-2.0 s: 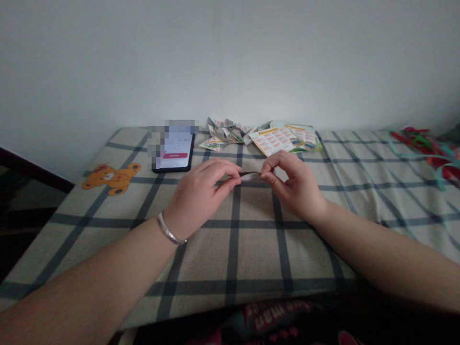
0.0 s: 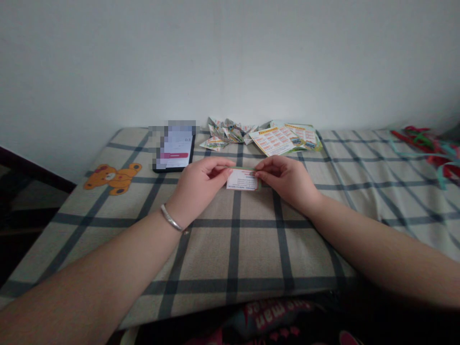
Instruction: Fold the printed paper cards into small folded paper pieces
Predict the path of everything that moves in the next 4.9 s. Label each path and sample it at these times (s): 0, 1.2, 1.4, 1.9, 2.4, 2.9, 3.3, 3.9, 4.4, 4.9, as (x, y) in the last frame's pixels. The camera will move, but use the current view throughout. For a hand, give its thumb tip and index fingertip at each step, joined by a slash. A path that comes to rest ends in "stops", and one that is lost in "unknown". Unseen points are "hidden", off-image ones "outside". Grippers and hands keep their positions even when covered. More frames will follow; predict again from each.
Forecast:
green and white folded printed paper card: (243, 179) (247, 188) (248, 187) (246, 188) (242, 188) (241, 188) (240, 188) (245, 189) stops
left hand: (232, 171)/(235, 165) (231, 190)/(241, 191) (230, 200)/(245, 192) (227, 201)/(244, 194) (223, 204)/(234, 200) (225, 208)/(235, 203) (227, 207)/(235, 207) (228, 208)/(236, 206) (226, 209)/(235, 204) (230, 193)/(233, 195)
right hand: (254, 175)/(255, 173) (256, 179)/(255, 179) (256, 179)/(255, 179) (253, 181)/(251, 183) (250, 200)/(243, 199) (248, 204)/(238, 201) (247, 204)/(240, 202) (264, 201)/(258, 202) (274, 197)/(270, 202) (257, 193)/(252, 181)

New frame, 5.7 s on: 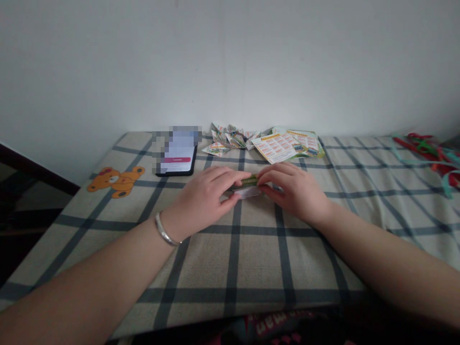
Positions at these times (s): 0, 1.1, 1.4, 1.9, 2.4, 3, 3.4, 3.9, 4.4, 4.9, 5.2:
left hand: (237, 192)/(250, 177) (236, 199)/(243, 196) (239, 205)/(244, 205) (240, 212)/(248, 209) (242, 211)/(251, 210) (243, 208)/(253, 201) (244, 213)/(252, 204) (243, 214)/(253, 203) (243, 210)/(251, 204) stops
right hand: (263, 188)/(259, 187) (269, 199)/(257, 196) (263, 216)/(253, 209) (265, 202)/(262, 203) (262, 191)/(258, 194) (257, 186)/(256, 190) (256, 187)/(257, 191) (260, 197)/(256, 196) (258, 192)/(252, 190) (258, 191)/(251, 188) (258, 189)/(248, 187)

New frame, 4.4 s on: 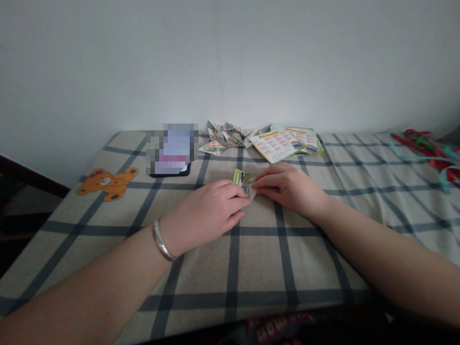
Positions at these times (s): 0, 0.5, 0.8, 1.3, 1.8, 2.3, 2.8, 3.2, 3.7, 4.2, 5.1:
right hand: (258, 191)/(252, 189) (258, 190)/(250, 188) (258, 189)/(248, 187) (257, 190)/(247, 189) (257, 190)/(248, 188) (266, 192)/(259, 193) (264, 191)/(256, 193) (260, 198)/(257, 199) (267, 191)/(264, 193) unknown

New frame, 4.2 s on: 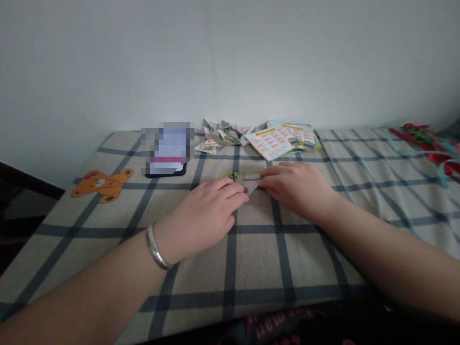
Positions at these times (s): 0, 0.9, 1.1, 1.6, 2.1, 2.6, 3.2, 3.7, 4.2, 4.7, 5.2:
green and white folded printed paper card: (246, 182) (249, 183) (248, 184) (245, 190) (245, 188) (242, 181) (247, 191) (250, 193) (248, 190) (246, 189) (244, 187)
left hand: (232, 210)/(248, 202) (231, 207)/(247, 203) (234, 206)/(244, 204) (244, 209)/(241, 205) (234, 191)/(238, 188) (232, 188)/(236, 168) (233, 184)/(226, 172) (239, 203)/(247, 197) (237, 203)/(243, 199) (235, 199)/(241, 194) (234, 201)/(240, 199)

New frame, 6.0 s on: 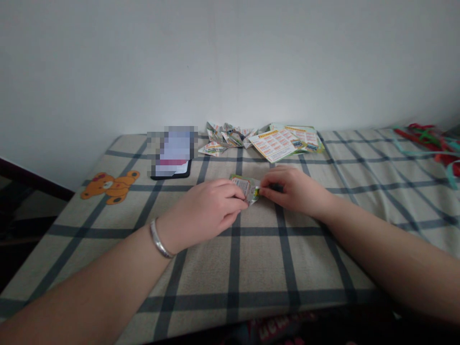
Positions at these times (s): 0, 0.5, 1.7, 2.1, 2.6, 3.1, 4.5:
left hand: (239, 210)/(247, 208) (238, 210)/(246, 209) (243, 210)/(252, 206) (244, 211)/(253, 206) (246, 213)/(254, 205) (247, 219)/(250, 208) (242, 216)/(251, 208)
right hand: (260, 191)/(261, 195) (259, 188)/(266, 191) (256, 183)/(264, 186) (255, 181)/(261, 184) (265, 189)/(263, 190) (261, 202)/(266, 206) (275, 186)/(277, 191)

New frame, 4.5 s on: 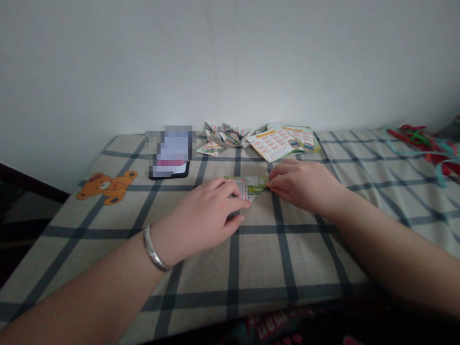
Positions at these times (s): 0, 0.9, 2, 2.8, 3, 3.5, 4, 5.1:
left hand: (241, 215)/(250, 207) (234, 209)/(237, 199) (238, 206)/(243, 199) (238, 212)/(252, 204) (239, 214)/(252, 204) (240, 208)/(249, 204) (240, 207)/(245, 201) (247, 211)/(243, 205)
right hand: (273, 186)/(275, 191) (261, 203)/(260, 207) (262, 204)/(258, 206) (268, 189)/(263, 180) (267, 190)/(257, 177) (262, 193)/(252, 180) (260, 196)/(256, 191) (255, 202)/(257, 201)

